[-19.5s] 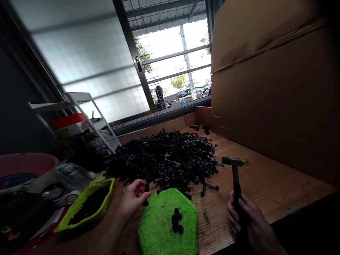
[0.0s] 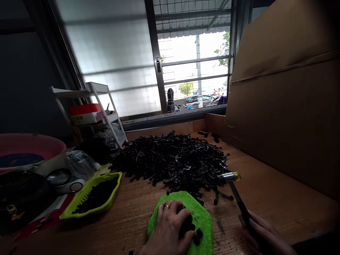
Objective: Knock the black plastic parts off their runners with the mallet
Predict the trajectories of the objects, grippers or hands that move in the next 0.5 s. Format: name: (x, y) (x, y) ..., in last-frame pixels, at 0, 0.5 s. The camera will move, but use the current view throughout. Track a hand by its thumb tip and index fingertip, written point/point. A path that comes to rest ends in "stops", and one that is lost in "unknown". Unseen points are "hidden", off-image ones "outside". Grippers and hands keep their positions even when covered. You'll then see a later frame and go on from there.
left hand: (192, 233)/(194, 216) (192, 230)/(189, 197)

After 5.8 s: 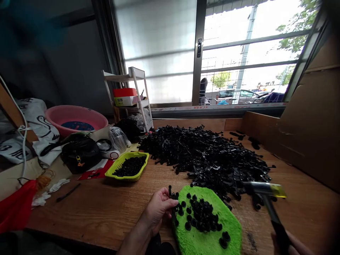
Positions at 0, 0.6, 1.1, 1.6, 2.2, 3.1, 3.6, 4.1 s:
mallet with black and yellow head: hidden (202, 212) (215, 201) (219, 206) (216, 203) (230, 198) hidden hidden
black plastic runner: (175, 204) (173, 204) (174, 203) (180, 204) (181, 204) (178, 188) (183, 200) (182, 201)
left hand: (180, 200)/(174, 197) (180, 200)/(173, 196) (180, 200)/(174, 198) (182, 204)/(181, 198) (184, 206)/(181, 197) (181, 189)/(181, 184) (182, 198)/(188, 193) (184, 197)/(190, 195)

